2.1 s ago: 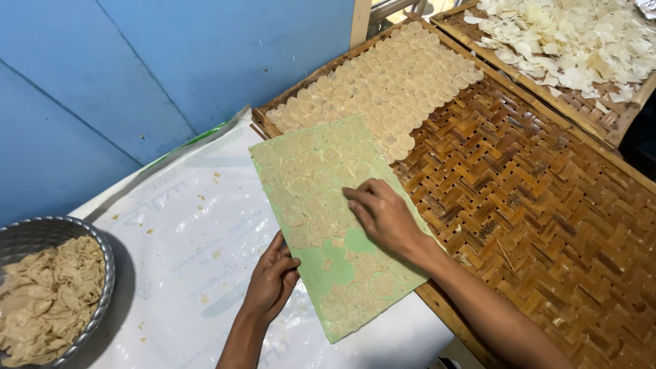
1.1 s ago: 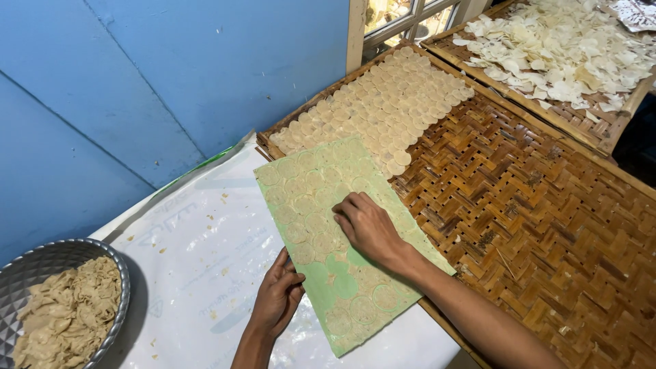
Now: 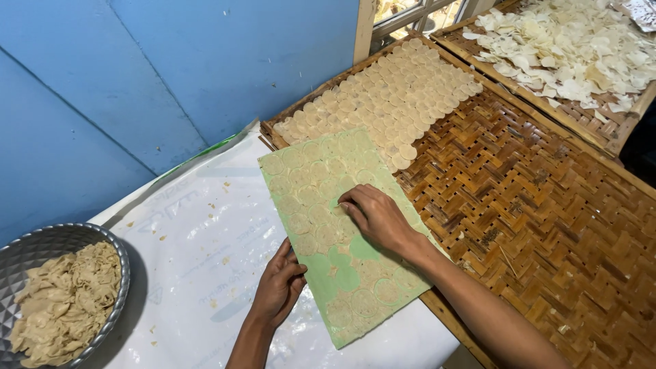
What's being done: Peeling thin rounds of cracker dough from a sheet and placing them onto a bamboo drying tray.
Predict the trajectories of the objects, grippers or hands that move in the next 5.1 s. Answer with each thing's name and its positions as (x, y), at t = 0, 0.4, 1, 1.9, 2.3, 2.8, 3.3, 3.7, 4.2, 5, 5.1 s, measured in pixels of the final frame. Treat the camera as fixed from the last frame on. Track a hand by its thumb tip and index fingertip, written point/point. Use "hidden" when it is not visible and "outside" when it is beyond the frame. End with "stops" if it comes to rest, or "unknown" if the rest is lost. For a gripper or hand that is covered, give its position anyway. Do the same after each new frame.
thin dough round: (343, 207) (374, 199) (368, 212) (340, 257) (346, 260) (327, 248) (343, 236) (386, 203) (417, 146) (426, 141) (428, 137)
left hand: (302, 275)/(303, 232) (303, 274)/(304, 231) (302, 275)/(304, 231) (301, 273)/(296, 231) (301, 272)/(294, 231) (324, 268)/(319, 253) (316, 260)/(318, 258) (317, 265)/(319, 264) (313, 267)/(316, 269) (303, 264)/(281, 232) (304, 265)/(287, 231)
right hand: (344, 206)/(342, 206) (383, 189)/(377, 191) (376, 207)/(368, 205) (347, 258)/(341, 254) (359, 252)/(350, 256) (336, 241)/(329, 243) (349, 240)/(342, 239) (386, 206)/(384, 204) (418, 147)/(419, 145) (425, 147)/(431, 131) (426, 146)/(436, 127)

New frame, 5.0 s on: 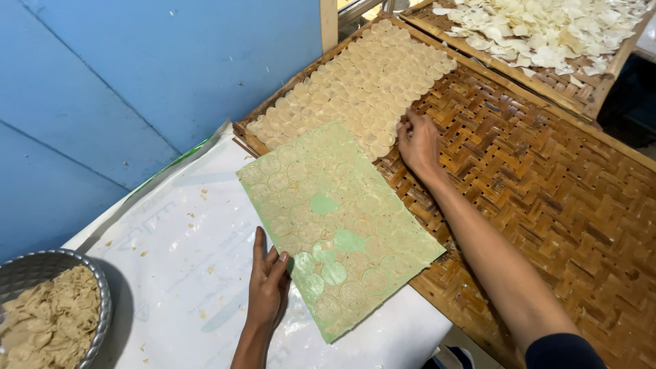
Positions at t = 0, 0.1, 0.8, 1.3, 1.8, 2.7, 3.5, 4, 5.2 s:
thin dough round: (314, 232) (314, 232) (314, 232) (311, 226) (307, 229) (371, 167) (402, 123) (394, 124) (394, 124)
left hand: (287, 259)/(263, 229) (287, 260)/(269, 227) (280, 254)/(267, 227) (281, 254)/(267, 225) (281, 254)/(267, 225) (282, 255)/(269, 225) (284, 259)/(272, 224) (282, 255)/(273, 222) (265, 248)/(267, 223)
right hand: (403, 127)/(408, 110) (403, 126)/(411, 105) (318, 228)/(314, 226) (316, 228)/(315, 223) (314, 232)/(313, 226) (380, 166)/(382, 162) (407, 121)/(406, 118) (393, 121)/(401, 117) (292, 237)/(295, 234)

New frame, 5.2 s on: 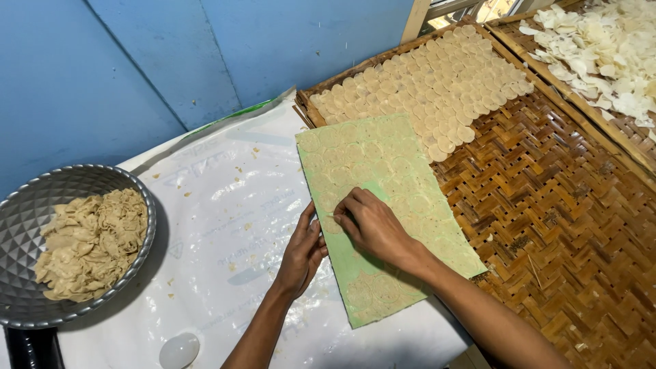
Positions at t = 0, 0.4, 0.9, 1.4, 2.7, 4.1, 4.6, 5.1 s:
thin dough round: (335, 220) (335, 224) (424, 175) (480, 127) (479, 125) (479, 125) (479, 125) hidden
thin dough round: hidden hidden (354, 195) (354, 195) (354, 195) (354, 194) (393, 175) (465, 202)
left hand: (314, 223)/(317, 200) (315, 222)/(317, 198) (318, 224)/(323, 200) (321, 225)/(324, 203) (320, 222)/(327, 198) (320, 221)/(326, 198) (335, 234)/(334, 206) (337, 241)/(336, 211)
right hand: (341, 219)/(344, 217) (343, 222)/(340, 217) (432, 171)/(429, 169) (480, 128)/(481, 125) (355, 194)/(351, 183) (348, 198)/(353, 190) (397, 178)/(391, 174) (465, 206)/(464, 198)

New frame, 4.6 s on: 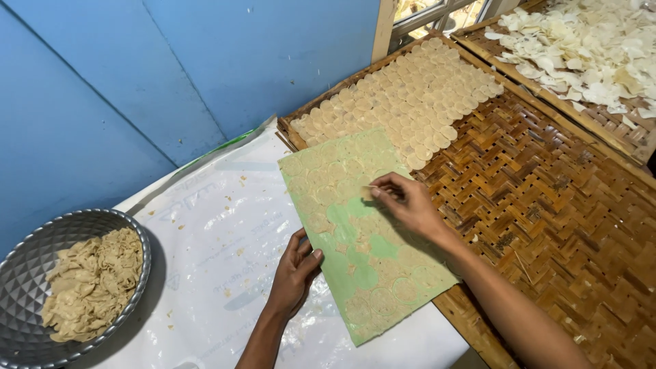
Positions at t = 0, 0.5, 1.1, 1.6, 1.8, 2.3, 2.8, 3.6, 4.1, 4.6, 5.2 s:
green sheet with dough rounds: (370, 232) (375, 236) (383, 245) (384, 221) (388, 222) (399, 223) (396, 225) (400, 227) stops
thin dough round: (368, 193) (443, 210) (458, 182) (449, 133) (457, 126) (462, 127) (451, 121) (451, 121) (451, 121) (451, 121) hidden
thin dough round: (320, 223) (320, 223) (320, 223) (320, 223) (320, 223) (320, 223) (320, 223) (344, 223) (346, 223) (420, 169) (465, 135)
left hand: (320, 255)/(318, 228) (324, 262)/(321, 232) (332, 263)/(338, 235) (327, 233)/(338, 224) (332, 228)/(343, 220) (343, 232)/(351, 218) stops
right hand: (373, 194)/(368, 191) (444, 214)/(442, 206) (464, 182)/(465, 179) (452, 131)/(454, 130) (456, 127)/(458, 122) (457, 131)/(466, 118) (358, 206)/(351, 202) (354, 211)/(354, 201) (357, 212)/(357, 207) (432, 159)/(430, 158) (468, 125)/(469, 121)

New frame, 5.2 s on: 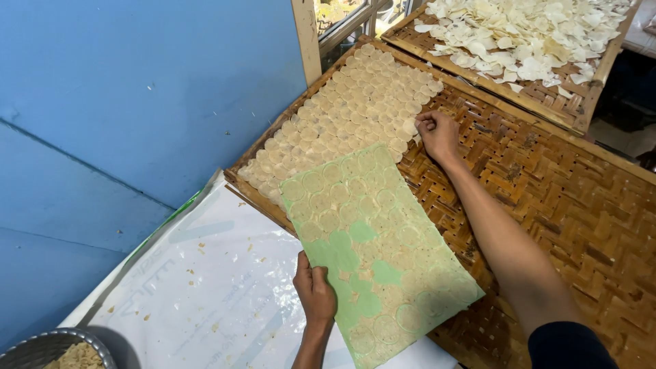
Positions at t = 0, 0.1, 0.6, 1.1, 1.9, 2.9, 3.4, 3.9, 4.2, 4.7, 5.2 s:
thin dough round: hidden hidden hidden hidden (385, 240) (382, 239) (417, 142) (420, 120) stops
right hand: (418, 126)/(418, 121) (417, 125)/(416, 120) (419, 138)/(418, 136) (428, 135)/(423, 114) (390, 239)/(385, 233) (391, 235)/(385, 233) (422, 135)/(423, 135) (424, 114)/(423, 110) (426, 123)/(421, 116) (426, 121)/(424, 115) (422, 116)/(423, 111)

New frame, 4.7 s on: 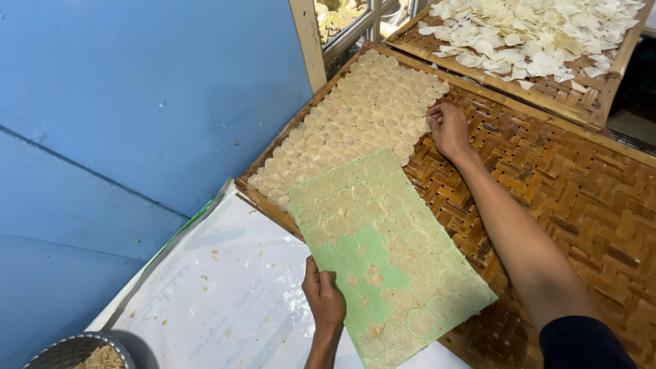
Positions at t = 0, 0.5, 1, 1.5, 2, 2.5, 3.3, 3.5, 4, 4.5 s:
thin dough round: (319, 238) (319, 238) (319, 238) (314, 237) (312, 236) (313, 238) (419, 147) (426, 123) (433, 110) (420, 116)
right hand: (431, 122)/(430, 116) (427, 117)/(428, 112) (330, 236)/(321, 228) (318, 235)/(320, 232) (316, 233)/(318, 229) (314, 237)/(315, 235) (424, 143)/(423, 142) (433, 120)/(434, 119) (431, 109)/(436, 100) (341, 211)/(340, 210)

